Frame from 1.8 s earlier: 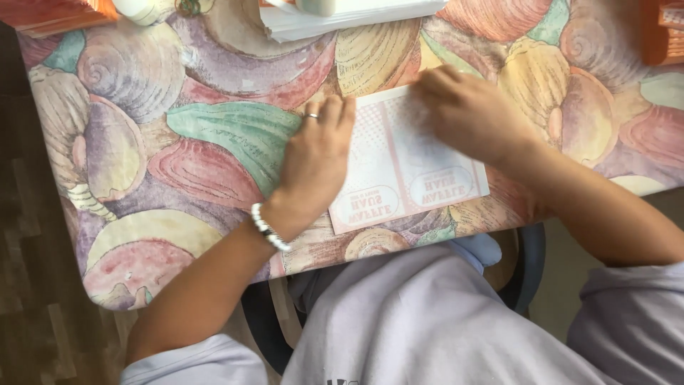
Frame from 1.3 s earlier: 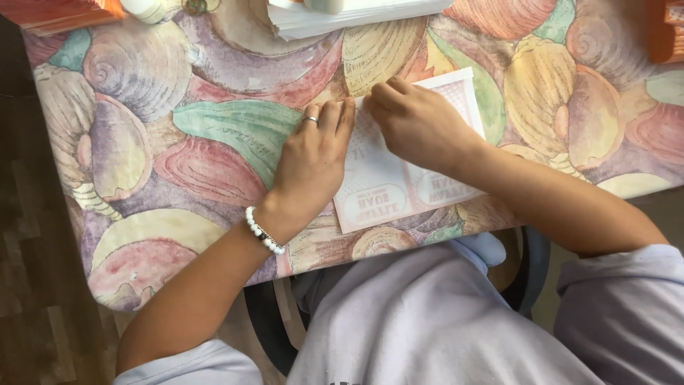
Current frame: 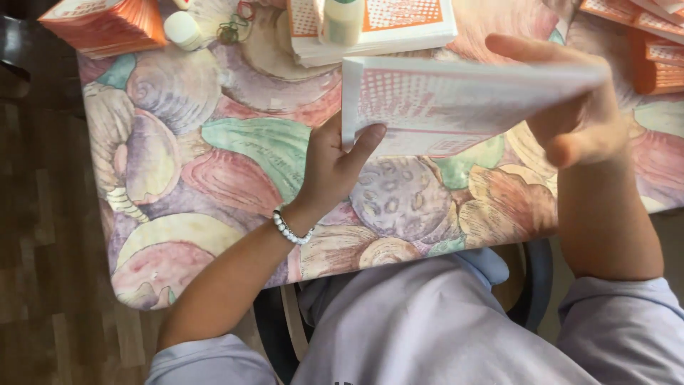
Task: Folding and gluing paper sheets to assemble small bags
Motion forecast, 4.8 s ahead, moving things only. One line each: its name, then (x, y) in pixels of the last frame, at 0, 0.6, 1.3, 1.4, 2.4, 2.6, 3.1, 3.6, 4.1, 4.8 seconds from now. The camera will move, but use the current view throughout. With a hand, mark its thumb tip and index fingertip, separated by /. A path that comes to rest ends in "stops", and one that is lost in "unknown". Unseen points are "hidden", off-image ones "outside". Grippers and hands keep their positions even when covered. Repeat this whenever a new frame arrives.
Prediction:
orange-printed Waffle Haus paper sheet: (449, 112) (419, 118) (397, 177) (391, 174) (399, 171) (398, 171) (397, 172) (397, 173) (397, 174) (403, 176)
left hand: (382, 130)/(379, 134) (379, 137)/(390, 136) (325, 149)/(322, 135) (333, 149)/(328, 134) (345, 156)/(332, 117) (345, 156)/(331, 118) (343, 156)/(335, 115) (343, 159)/(332, 111) (346, 153)/(332, 108) (343, 156)/(353, 112)
right hand: (562, 153)/(500, 41) (389, 84)/(407, 15) (340, 99)/(343, 102) (337, 105)/(337, 109) (338, 108)/(336, 107) (336, 109)/(339, 111) (356, 125)/(352, 119) (362, 118)/(361, 123) (362, 124)/(356, 127) (447, 97)/(433, 108)

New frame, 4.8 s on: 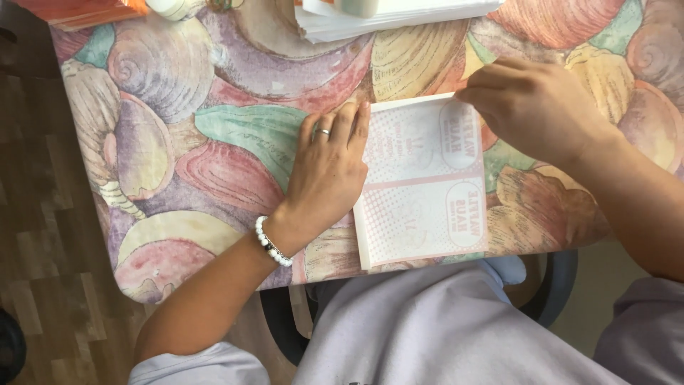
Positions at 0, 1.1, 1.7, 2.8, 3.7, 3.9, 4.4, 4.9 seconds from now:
left hand: (354, 153)/(367, 104) (358, 157)/(368, 103) (354, 146)/(380, 101) (358, 142)/(380, 100) (353, 139)/(375, 99) (358, 139)/(377, 102) (345, 128)/(368, 106) (373, 135)/(371, 103)
right hand: (482, 86)/(463, 99) (466, 102)/(463, 105) (476, 111)/(428, 94) (478, 110)/(436, 93) (503, 104)/(485, 106) (491, 90)/(465, 85) (490, 106)/(474, 112) (467, 115)/(443, 109)

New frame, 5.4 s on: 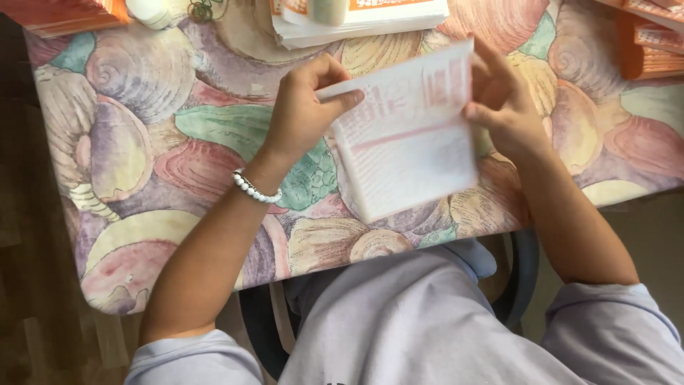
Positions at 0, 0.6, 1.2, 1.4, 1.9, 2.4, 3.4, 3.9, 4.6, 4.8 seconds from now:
orange-printed Waffle Haus paper sheet: (406, 134) (446, 92) (435, 115) (426, 119) (430, 95) (436, 83) (433, 88) (413, 73) (418, 126) (421, 126)
left hand: (363, 95)/(347, 91) (370, 102)/(373, 89) (336, 66)/(348, 83) (363, 93)/(357, 89) (424, 80)/(413, 27) (390, 77)/(387, 55) (389, 74)/(387, 62) (384, 79)/(386, 67) (371, 93)/(367, 84) (372, 98)/(370, 92)
right hand: (454, 111)/(455, 43) (466, 88)/(474, 69) (476, 101)/(472, 98) (466, 111)/(464, 108) (418, 90)/(430, 8) (434, 75)/(455, 48) (432, 86)/(452, 70) (446, 91)/(468, 80) (475, 115)/(486, 88) (479, 112)/(488, 101)

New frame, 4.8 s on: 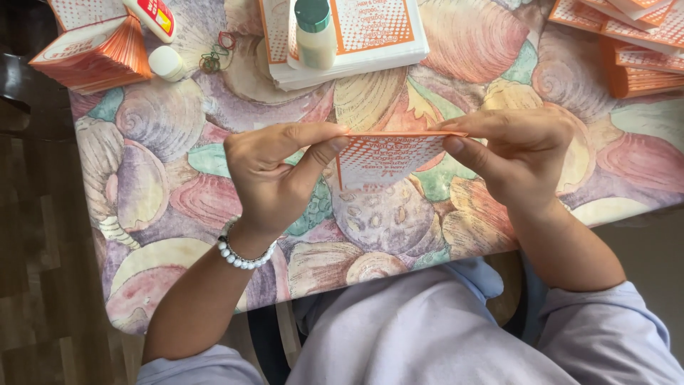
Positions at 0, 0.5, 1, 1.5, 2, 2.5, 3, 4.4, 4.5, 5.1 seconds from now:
orange-printed Waffle Haus paper sheet: (389, 157) (400, 161) (369, 124) (383, 142) (383, 141) (383, 145) (382, 143) (380, 141) (379, 141) (400, 145)
left hand: (341, 136)/(338, 131) (341, 120)/(343, 118) (315, 115)/(312, 110) (336, 165)/(336, 144) (347, 186)/(349, 149) (345, 191)/(349, 150) (349, 192)/(349, 149) (348, 189)/(346, 149) (346, 190)/(347, 147) (368, 136)/(358, 123)
right hand: (444, 142)/(451, 131) (414, 89)/(428, 50) (336, 144)/(344, 148) (364, 182)/(368, 183) (376, 178)/(374, 182) (408, 169)/(403, 170) (352, 144)/(344, 124) (360, 145)/(341, 119) (389, 120)/(367, 111) (414, 139)/(416, 100)

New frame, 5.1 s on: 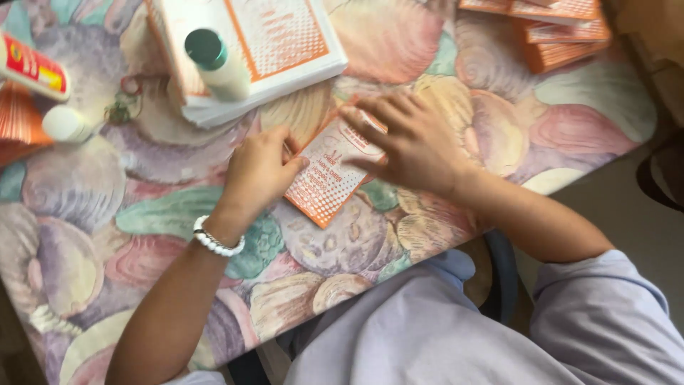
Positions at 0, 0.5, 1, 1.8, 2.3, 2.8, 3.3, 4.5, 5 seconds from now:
orange-printed Waffle Haus paper sheet: (337, 166) (425, 50) hidden hidden hidden hidden hidden hidden hidden
orange-printed Waffle Haus paper sheet: (244, 41) (244, 41) (244, 41) (214, 25) (218, 27) (214, 28) (213, 29) (214, 31) (217, 21)
left hand: (305, 160)/(292, 148) (320, 120)/(321, 128) (220, 123)/(193, 119) (200, 104)/(194, 100) (190, 93)/(173, 91) (195, 96)/(164, 87) (182, 88)/(167, 81) (183, 86)/(181, 87) (195, 81)/(177, 90)
right hand: (345, 161)/(336, 123) (456, 59)/(442, 50) unknown

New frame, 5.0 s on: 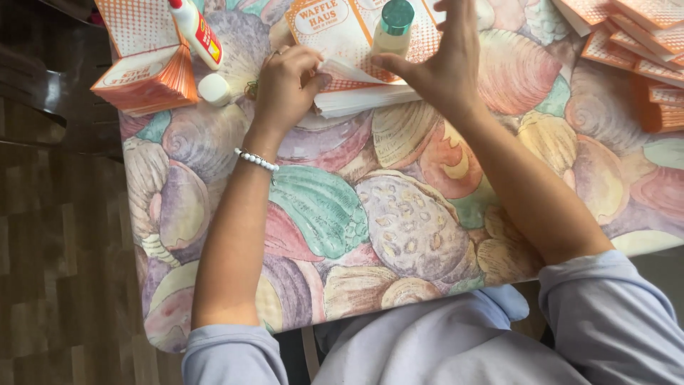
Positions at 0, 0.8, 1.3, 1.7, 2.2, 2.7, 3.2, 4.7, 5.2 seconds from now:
orange-printed Waffle Haus paper sheet: (366, 30) (403, 5) (428, 117) (427, 124) (423, 119) (424, 112) (405, 128) (425, 212) (426, 212)
left hand: (332, 76)/(316, 81) (313, 30)/(297, 46) (359, 127)/(361, 98) (354, 135)/(360, 131) (350, 135)/(356, 115) (351, 134)/(350, 107) (350, 140)/(360, 124) (360, 164)/(365, 164) (358, 161)/(365, 164)
right hand: (374, 54)/outside (419, 44)/outside (477, 108)/(488, 71) (461, 134)/(475, 121) (456, 132)/(467, 119) (459, 126)/(468, 113) (392, 78)/(403, 78) (414, 156)/(410, 158) (419, 153)/(415, 159)

